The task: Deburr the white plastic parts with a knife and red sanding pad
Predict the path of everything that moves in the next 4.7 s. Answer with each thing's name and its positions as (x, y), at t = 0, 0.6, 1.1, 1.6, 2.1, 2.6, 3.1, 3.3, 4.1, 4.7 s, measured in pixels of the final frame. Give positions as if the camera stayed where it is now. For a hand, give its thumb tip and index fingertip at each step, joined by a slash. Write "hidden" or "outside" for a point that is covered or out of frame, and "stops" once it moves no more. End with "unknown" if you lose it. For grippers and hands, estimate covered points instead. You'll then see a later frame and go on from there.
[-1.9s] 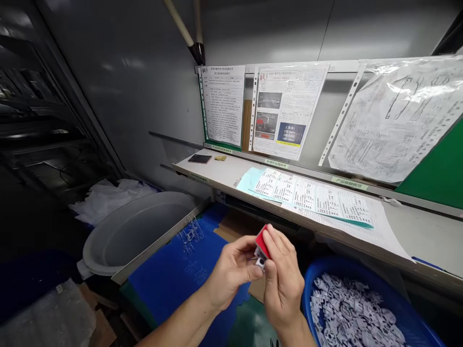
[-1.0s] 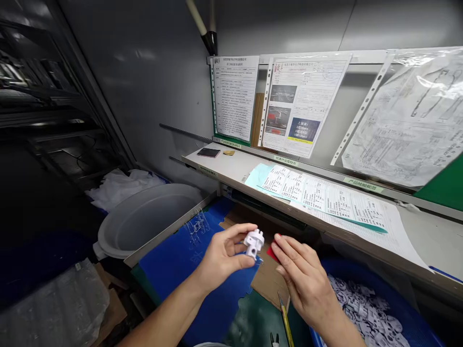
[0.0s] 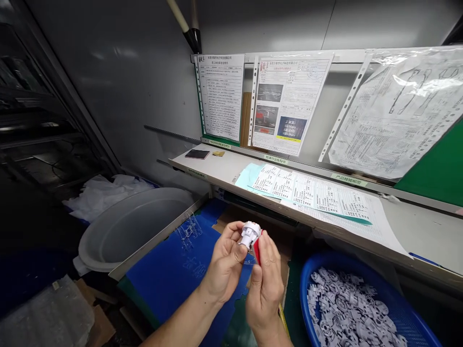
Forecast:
white plastic part: (250, 235) (242, 231) (254, 245) (256, 258) (252, 268) (280, 283) (309, 304) (312, 304) (306, 299) (301, 290)
red sanding pad: (257, 251) (262, 248) (284, 293) (262, 327) (264, 303) (301, 315) (339, 342) (341, 346) outside (338, 316)
left hand: (252, 245)/(249, 228) (237, 240)/(241, 220) (260, 263)/(254, 235) (252, 273)/(249, 234) (253, 285)/(249, 245) (280, 302)/(275, 259) (312, 324)/(313, 289) (316, 322)/(317, 290) (310, 309)/(313, 279) (305, 302)/(312, 276)
right hand: (260, 263)/(266, 235) (266, 258)/(257, 242) (287, 253)/(278, 254) (252, 271)/(247, 278) (252, 282)/(249, 280) (290, 292)/(288, 291) (323, 312)/(320, 304) (320, 315)/(318, 306) (329, 315)/(329, 322) (330, 311)/(318, 302)

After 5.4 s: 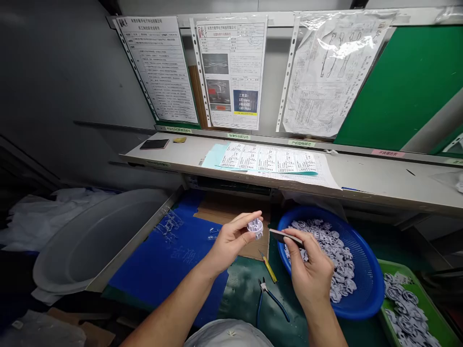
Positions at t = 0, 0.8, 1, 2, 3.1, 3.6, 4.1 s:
red sanding pad: (286, 236) (276, 239) (275, 252) hidden (252, 287) stops
clear plastic sprue: (213, 233) (213, 233) (213, 233) (213, 233) (163, 274) (162, 258) (161, 242)
left hand: (256, 233)/(261, 213) (254, 233)/(259, 215) (254, 232)/(259, 214) (277, 277)/(274, 270) (150, 272)/(152, 270) unknown
right hand: (288, 238)/(284, 232) (281, 243)/(274, 240) (274, 246)/(270, 241) unknown

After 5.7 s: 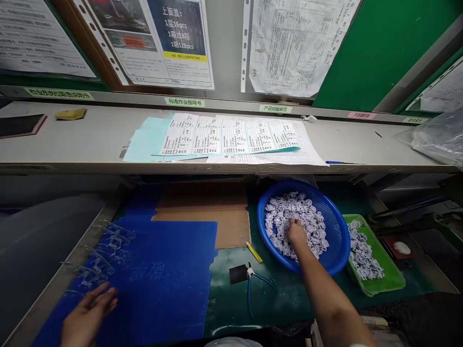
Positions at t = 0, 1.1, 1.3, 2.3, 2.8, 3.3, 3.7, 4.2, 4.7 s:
white plastic part: hidden (171, 298) (158, 299) (162, 309) (167, 309) (178, 316) (174, 305) (177, 287) (169, 282)
yellow craft knife: (254, 253) (252, 244) (243, 239) (214, 260) (228, 247) (221, 260) (225, 260) (222, 251) (213, 255)
left hand: (121, 282)/(117, 281) (169, 326)/(179, 274) (151, 320)/(166, 272) (141, 336)/(178, 278) outside/(184, 258) outside/(196, 256) outside/(177, 245) (191, 311)/(167, 246) (185, 297)/(145, 254)
right hand: (286, 219)/(290, 217) (243, 249)/(246, 246) (236, 243)/(235, 247) (199, 286)/(180, 273) (214, 270)/(202, 271) (186, 325)/(218, 279) (188, 301)/(224, 275) (185, 286)/(220, 272) (179, 284)/(210, 281)

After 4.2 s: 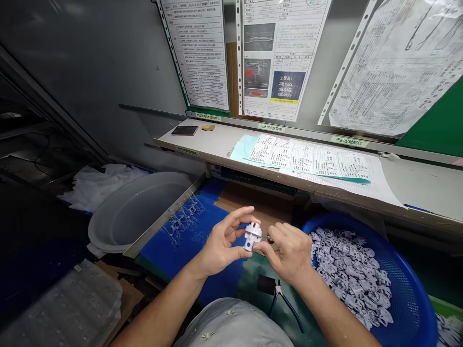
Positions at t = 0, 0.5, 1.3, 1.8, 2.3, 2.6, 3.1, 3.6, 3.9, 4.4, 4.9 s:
white plastic part: (252, 236) (250, 230) (253, 227) (253, 234) (257, 224) (259, 223) (255, 227) stops
yellow craft knife: (271, 240) (264, 239) (265, 236) (269, 226) (280, 220) (280, 224) (278, 227) (275, 223) (277, 228) (279, 229) (276, 233)
left hand: (257, 256)/(252, 210) (254, 246)/(243, 208) (259, 245)/(252, 215) (247, 243)/(259, 223) (249, 226)/(260, 219) (248, 218)/(259, 220) (247, 225)/(258, 218) (242, 220)/(255, 221) (244, 220)/(254, 212) (245, 218)/(256, 215) (259, 247)/(247, 216)
right hand: (254, 241)/(273, 248) (253, 236)/(266, 250) (256, 232)/(264, 246) (251, 246)/(272, 233) (256, 235)/(278, 227) (257, 232)/(274, 226) (256, 236)/(276, 231) (254, 233)/(277, 229) (256, 232)/(278, 231) (255, 233)/(276, 231) (255, 238)/(278, 244)

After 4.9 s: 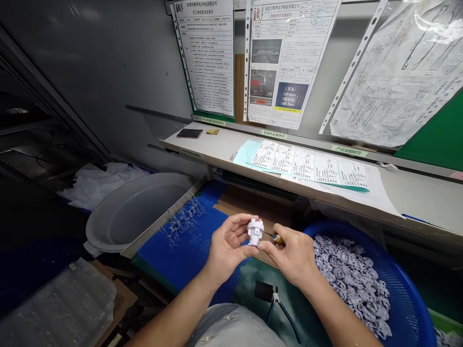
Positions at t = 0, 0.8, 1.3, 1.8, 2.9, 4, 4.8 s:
white plastic part: (255, 231) (254, 237) (256, 239) (257, 247) (252, 243) (250, 226) (251, 230)
red sanding pad: (263, 291) (263, 291) (263, 291) (263, 291) (263, 291) (264, 292) (289, 234)
yellow craft knife: (278, 238) (274, 251) (274, 254) (274, 254) (318, 242) (285, 275) (285, 275)
left hand: (261, 251)/(250, 219) (260, 255)/(250, 218) (260, 255)/(248, 216) (256, 259)/(260, 229) (251, 250)/(249, 236) (252, 237)/(251, 214) (254, 240)/(260, 218)
right hand: (257, 242)/(279, 249) (255, 251)/(277, 259) (258, 255)/(275, 262) (248, 262)/(249, 232) (255, 253)/(274, 252) (269, 299)/(264, 292) (286, 241)/(281, 242)

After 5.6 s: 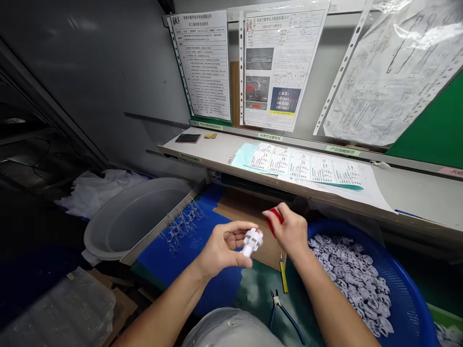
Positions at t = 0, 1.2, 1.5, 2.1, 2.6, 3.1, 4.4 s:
white plastic part: (252, 242) (261, 239) (254, 223) (243, 217) (258, 215) (257, 217) (251, 222)
red sanding pad: (273, 217) (271, 230) (262, 227) (251, 226) (267, 224) (263, 229) (259, 223)
left hand: (255, 274)/(255, 230) (261, 248)/(264, 224) (259, 233)/(259, 215) (246, 224)/(246, 211) (265, 221)/(263, 211) (263, 225)/(262, 211) (260, 231)/(257, 208)
right hand: (269, 219)/(274, 229) (269, 215)/(274, 215) (263, 242)/(263, 214) (257, 231)/(257, 203) (277, 231)/(275, 203) (269, 233)/(270, 207) (266, 231)/(262, 206)

